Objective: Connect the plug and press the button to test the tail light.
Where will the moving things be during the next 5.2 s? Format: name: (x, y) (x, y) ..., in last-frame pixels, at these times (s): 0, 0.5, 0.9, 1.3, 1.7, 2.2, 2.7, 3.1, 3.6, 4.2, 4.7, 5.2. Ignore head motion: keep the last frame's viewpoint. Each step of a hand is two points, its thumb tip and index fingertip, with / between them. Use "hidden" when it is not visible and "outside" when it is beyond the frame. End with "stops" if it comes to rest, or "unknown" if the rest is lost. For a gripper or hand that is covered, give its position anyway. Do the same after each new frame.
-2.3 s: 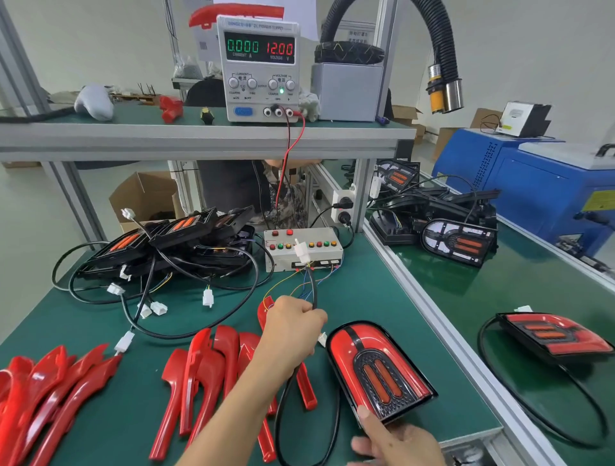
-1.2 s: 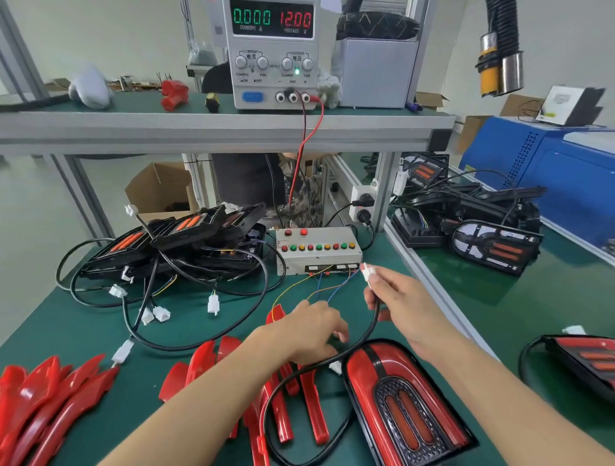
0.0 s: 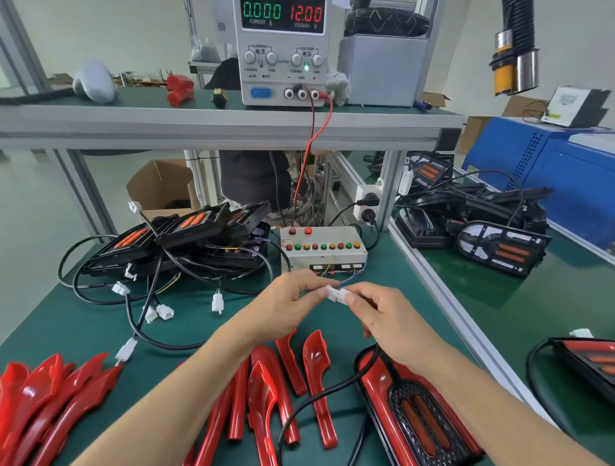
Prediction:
white test connector with coloured wires: (332, 293) (332, 296) (340, 297) (344, 300) (345, 301) (356, 306) (366, 309) (370, 305) (371, 306) (398, 322) stops
left hand: (325, 288)/(340, 284) (323, 291)/(340, 282) (324, 297)/(327, 296) (336, 300)/(339, 298) (336, 301)/(339, 301) (300, 274)/(303, 246) (301, 277)/(305, 241) (299, 275)/(307, 235) (301, 276)/(310, 241) (304, 274)/(309, 241) (305, 275)/(306, 242) (306, 270)/(305, 245)
right hand: (346, 292)/(333, 297) (342, 300)/(337, 306) (347, 302)/(339, 302) (349, 302)/(343, 305) (349, 305)/(344, 308) (356, 310)/(356, 314) (368, 316)/(367, 318) (372, 314)/(371, 313) (374, 315)/(372, 314) (397, 324)/(397, 336) stops

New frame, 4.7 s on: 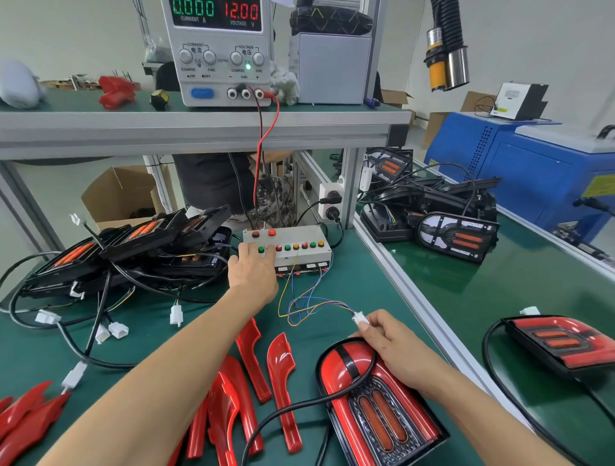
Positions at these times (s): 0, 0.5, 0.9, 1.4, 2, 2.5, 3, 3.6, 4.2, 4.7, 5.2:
left hand: (269, 278)/(269, 244) (270, 273)/(268, 247) (267, 272)/(268, 246) (265, 274)/(268, 247) (269, 274)/(268, 249) (290, 270)/(299, 240) (297, 271)/(305, 239) stops

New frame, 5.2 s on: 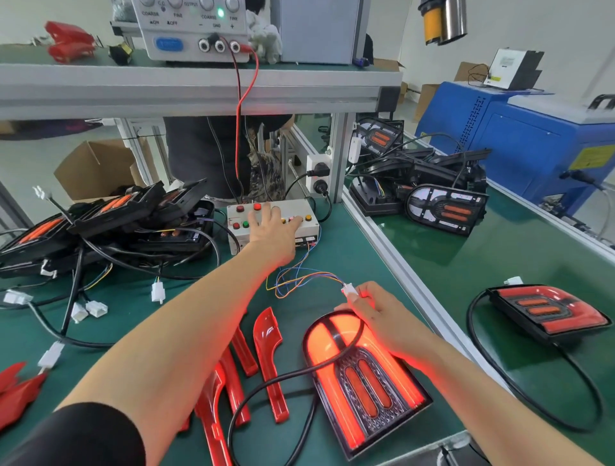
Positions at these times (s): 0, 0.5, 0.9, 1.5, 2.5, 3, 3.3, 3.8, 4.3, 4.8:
white test connector with coloured wires: (348, 289) (348, 290) (349, 290) (349, 290) (343, 289) (330, 283) (329, 290) (324, 294) (308, 282) (289, 279)
left hand: (280, 243)/(296, 213) (277, 243)/(296, 212) (276, 242)/(296, 213) (276, 240)/(293, 205) (332, 278)/(337, 266) (324, 292)/(337, 274) (331, 289)/(320, 281) (324, 290)/(313, 283) (305, 276)/(297, 270) (287, 274)/(284, 269)
right hand: (349, 288)/(349, 303) (349, 288)/(347, 301) (350, 290)/(348, 302) (346, 290)/(347, 305) (338, 292)/(341, 297) (328, 282)/(328, 292) (322, 284)/(328, 299) (314, 291)/(323, 304) (333, 283)/(338, 293) (351, 311)/(366, 309)

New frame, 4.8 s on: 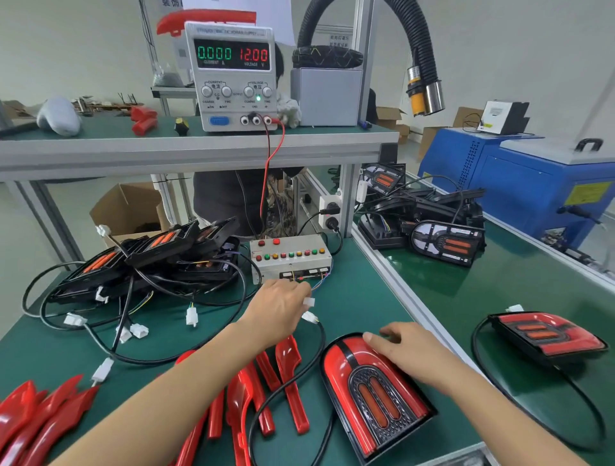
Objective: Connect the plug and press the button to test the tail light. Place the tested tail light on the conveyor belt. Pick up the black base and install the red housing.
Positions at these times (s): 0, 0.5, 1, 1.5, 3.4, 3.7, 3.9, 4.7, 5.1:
red and black tail light with cable: (376, 395) (382, 394) (409, 426) outside hidden hidden hidden hidden hidden
white test connector with coloured wires: (308, 302) hidden hidden hidden (310, 334) stops
left hand: (306, 299)/(302, 295) (311, 312)/(300, 310) (339, 341)/(337, 342) (437, 380)/(444, 385) unknown
right hand: (362, 332)/(376, 332) (378, 342)/(378, 363) (410, 362)/(398, 376) (450, 427)/(442, 410) unknown

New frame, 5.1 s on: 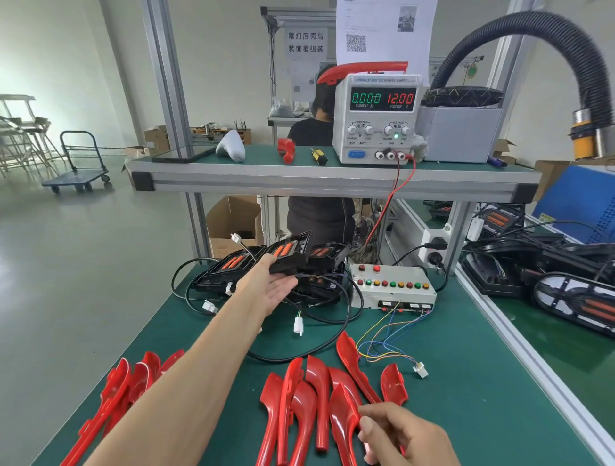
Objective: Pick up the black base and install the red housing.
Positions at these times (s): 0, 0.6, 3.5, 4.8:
black tail light base with cable: (286, 253) (323, 285) hidden hidden
left hand: (283, 258)/(288, 272) (315, 322)/(330, 332) unknown
right hand: (357, 429)/(353, 420) (358, 288)/(350, 278) unknown

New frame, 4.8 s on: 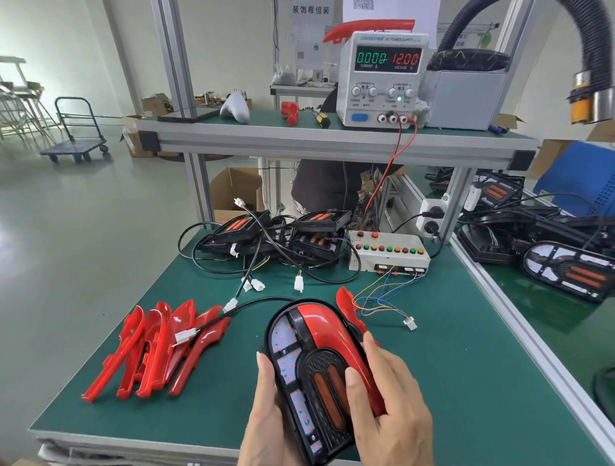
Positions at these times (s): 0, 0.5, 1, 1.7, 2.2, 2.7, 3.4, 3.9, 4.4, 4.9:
black tail light base with cable: hidden hidden (337, 382) (336, 383) (344, 385) (344, 385) (345, 384) (348, 385) stops

